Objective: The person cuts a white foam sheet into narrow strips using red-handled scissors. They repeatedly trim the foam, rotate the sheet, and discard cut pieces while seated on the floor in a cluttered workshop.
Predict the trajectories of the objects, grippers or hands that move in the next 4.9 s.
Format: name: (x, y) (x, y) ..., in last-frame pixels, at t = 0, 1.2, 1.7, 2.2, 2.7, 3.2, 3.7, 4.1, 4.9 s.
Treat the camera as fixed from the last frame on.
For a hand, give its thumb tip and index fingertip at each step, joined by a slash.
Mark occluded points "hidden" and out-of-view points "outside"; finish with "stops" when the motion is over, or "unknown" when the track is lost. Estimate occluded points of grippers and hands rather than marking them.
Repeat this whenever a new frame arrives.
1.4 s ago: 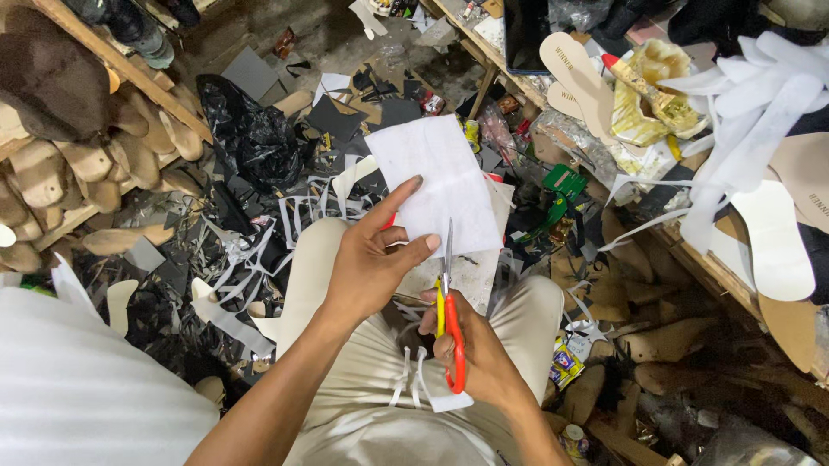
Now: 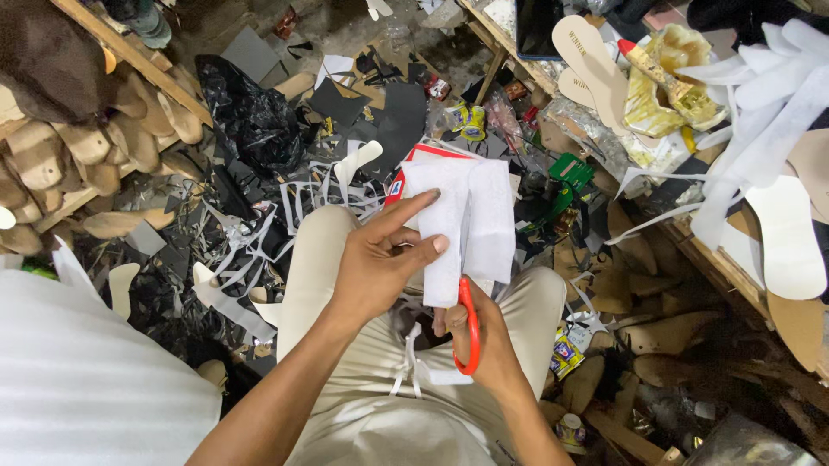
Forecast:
red-handled scissors: (465, 300) (482, 303) (453, 290) (465, 282) (469, 285) (466, 292) (460, 300) (460, 312) (473, 346)
white foam sheet: (459, 223) (398, 265) (386, 222) (402, 235) (395, 194) (423, 159) (433, 195) (436, 225) (451, 266)
left hand: (443, 244)/(435, 195) (414, 258)/(436, 222) (406, 218)/(398, 172) (453, 237)/(441, 199) (432, 223)/(431, 199) (420, 219)/(412, 171) (430, 238)/(431, 185) (434, 244)/(429, 182) (449, 263)/(441, 198)
right hand: (449, 305)/(441, 306) (485, 348)/(468, 323) (437, 318)/(435, 299) (445, 302)/(440, 282) (456, 304)/(443, 295) (466, 334)/(448, 312) (450, 336)/(443, 315) (448, 336)/(433, 308) (452, 319)/(444, 285)

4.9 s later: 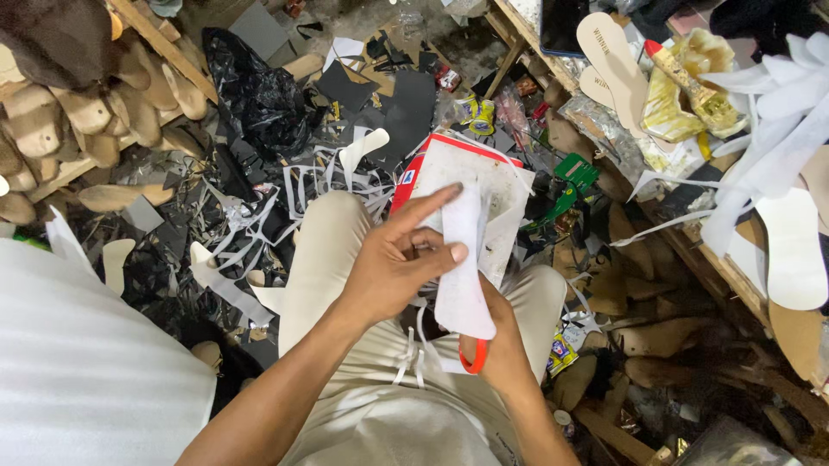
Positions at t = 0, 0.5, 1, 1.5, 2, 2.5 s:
red-handled scissors: (477, 339) (480, 281) (487, 273) (471, 278) (468, 281) (494, 257)
white foam sheet: (462, 259) (445, 278) (422, 211) (398, 220) (403, 159) (480, 202)
left hand: (461, 256)/(456, 190) (450, 268)/(463, 210) (447, 258)/(430, 187) (449, 227)/(446, 193) (434, 212)/(437, 187) (444, 243)/(451, 209)
right hand: (457, 311)/(450, 277) (466, 301)/(457, 297) (471, 289)/(455, 289) (458, 298)/(443, 284) (455, 307)/(446, 304) (458, 256)/(449, 265)

